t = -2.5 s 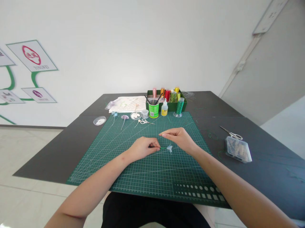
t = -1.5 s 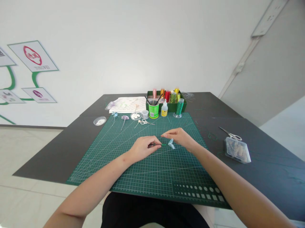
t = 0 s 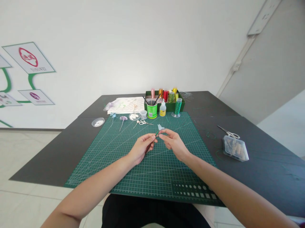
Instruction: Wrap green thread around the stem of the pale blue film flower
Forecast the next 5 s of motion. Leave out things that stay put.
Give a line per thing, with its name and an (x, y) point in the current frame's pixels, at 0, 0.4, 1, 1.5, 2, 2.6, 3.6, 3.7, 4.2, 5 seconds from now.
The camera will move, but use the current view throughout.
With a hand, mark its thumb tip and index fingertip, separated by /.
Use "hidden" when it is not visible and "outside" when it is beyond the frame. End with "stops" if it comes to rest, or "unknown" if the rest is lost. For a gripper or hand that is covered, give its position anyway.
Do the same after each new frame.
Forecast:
pale blue film flower with green thread-wrapped stem: (160, 129) (164, 127) (165, 126) (159, 128) (156, 127) (167, 137) (157, 127) (155, 125) (156, 127) (169, 149)
left hand: (158, 136)/(157, 139) (162, 142)/(159, 140) (162, 143)/(160, 141) (156, 134)/(156, 141) (154, 133)/(152, 136) (161, 141)/(158, 144) (153, 133)/(152, 137) (151, 132)/(151, 135) (153, 133)/(151, 135) (160, 150)/(159, 151)
right hand: (158, 135)/(158, 135) (159, 131)/(161, 133) (161, 131)/(162, 133) (157, 135)/(156, 136) (159, 137)/(156, 139) (162, 136)/(159, 138) (163, 134)/(158, 137) (162, 135)/(157, 138) (159, 140)/(153, 144) (162, 132)/(157, 133)

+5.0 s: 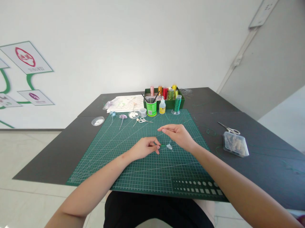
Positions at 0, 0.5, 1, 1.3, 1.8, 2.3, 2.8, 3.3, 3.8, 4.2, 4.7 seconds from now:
pale blue film flower with green thread-wrapped stem: (168, 146) (169, 147) (170, 147) (169, 142) (157, 123) (151, 120) (157, 129) (168, 145) (170, 150) stops
left hand: (160, 147)/(159, 149) (161, 149)/(160, 153) (161, 149)/(161, 153) (161, 145)/(159, 149) (154, 130)/(154, 136) (148, 125)/(149, 131) (153, 135)/(153, 134) (162, 146)/(158, 154) (163, 148)/(157, 157) stops
right hand: (162, 130)/(157, 131) (162, 129)/(157, 131) (162, 129)/(158, 130) (163, 131)/(159, 133) (165, 134)/(161, 136) (165, 137)/(162, 140) (162, 138)/(159, 142) (161, 133)/(156, 135) stops

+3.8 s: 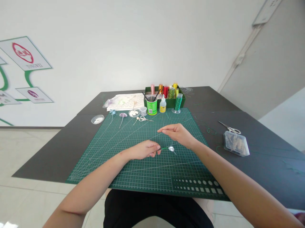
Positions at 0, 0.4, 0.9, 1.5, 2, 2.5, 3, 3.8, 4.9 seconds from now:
pale blue film flower with green thread-wrapped stem: (170, 149) (170, 148) (169, 148) (168, 138) (157, 125) (158, 126) (158, 126) (157, 128) (169, 147)
left hand: (164, 147)/(158, 156) (164, 146)/(158, 156) (163, 146)/(157, 155) (160, 138)/(158, 148) (152, 132)/(152, 131) (153, 132)/(151, 132) (153, 132)/(151, 132) (152, 133)/(150, 133) (160, 149)/(160, 150)
right hand: (161, 131)/(157, 133) (161, 134)/(157, 136) (161, 133)/(156, 134) (163, 133)/(158, 135) (161, 135)/(157, 137) (169, 126)/(167, 125) (156, 137)/(150, 133) (157, 141)/(154, 146) (160, 130)/(157, 132)

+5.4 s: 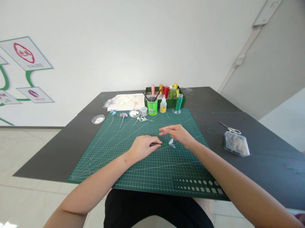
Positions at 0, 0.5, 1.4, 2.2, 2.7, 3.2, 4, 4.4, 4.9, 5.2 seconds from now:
pale blue film flower with green thread-wrapped stem: (170, 142) (170, 144) (163, 128) (156, 123) (168, 145) (170, 149) (170, 149) (169, 148) (169, 146) (170, 149)
left hand: (159, 146)/(161, 145) (158, 145)/(159, 145) (155, 135)/(157, 132) (153, 130)/(153, 130) (163, 146)/(160, 149) (163, 150)/(161, 153) (164, 147)/(162, 152) (160, 143)/(159, 146) (163, 146)/(161, 150) (162, 150)/(162, 152)
right hand: (162, 129)/(158, 130) (161, 129)/(158, 131) (161, 130)/(157, 133) (159, 142)/(158, 145) (158, 140)/(158, 143) (159, 137)/(156, 139) (159, 147)/(158, 152) (161, 152)/(159, 154) (159, 138)/(157, 142) (159, 135)/(156, 138)

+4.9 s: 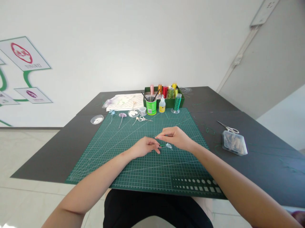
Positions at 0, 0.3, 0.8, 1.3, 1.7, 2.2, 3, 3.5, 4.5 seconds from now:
pale blue film flower with green thread-wrapped stem: (168, 146) (169, 148) (170, 149) (170, 146) (171, 143) (172, 141) (172, 140) stops
left hand: (161, 146)/(160, 150) (161, 150)/(161, 152) (163, 150)/(161, 153) (163, 149)/(161, 151) (162, 147)/(163, 146) (161, 145)/(162, 144) stops
right hand: (157, 138)/(156, 142) (158, 135)/(155, 138) (159, 136)/(156, 138) (160, 138)/(158, 141) (161, 136)/(159, 139) (162, 132)/(160, 136) (162, 132)/(161, 137) (161, 140)/(167, 145) (163, 144)/(166, 146)

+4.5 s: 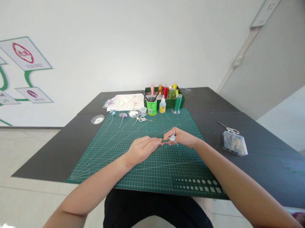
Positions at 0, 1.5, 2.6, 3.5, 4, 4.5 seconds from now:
pale blue film flower with green thread-wrapped stem: (172, 138) (171, 138) (165, 129) (173, 141) (174, 144) (175, 146)
left hand: (158, 145)/(162, 142) (159, 141)/(160, 142) (156, 136)/(157, 137) (162, 143)/(162, 142) (162, 146)/(163, 144) (162, 147)/(164, 145)
right hand: (163, 144)/(166, 146) (166, 124)/(165, 128) (158, 137)/(155, 141) (165, 134)/(160, 138) (168, 125)/(162, 127) (166, 125)/(160, 127)

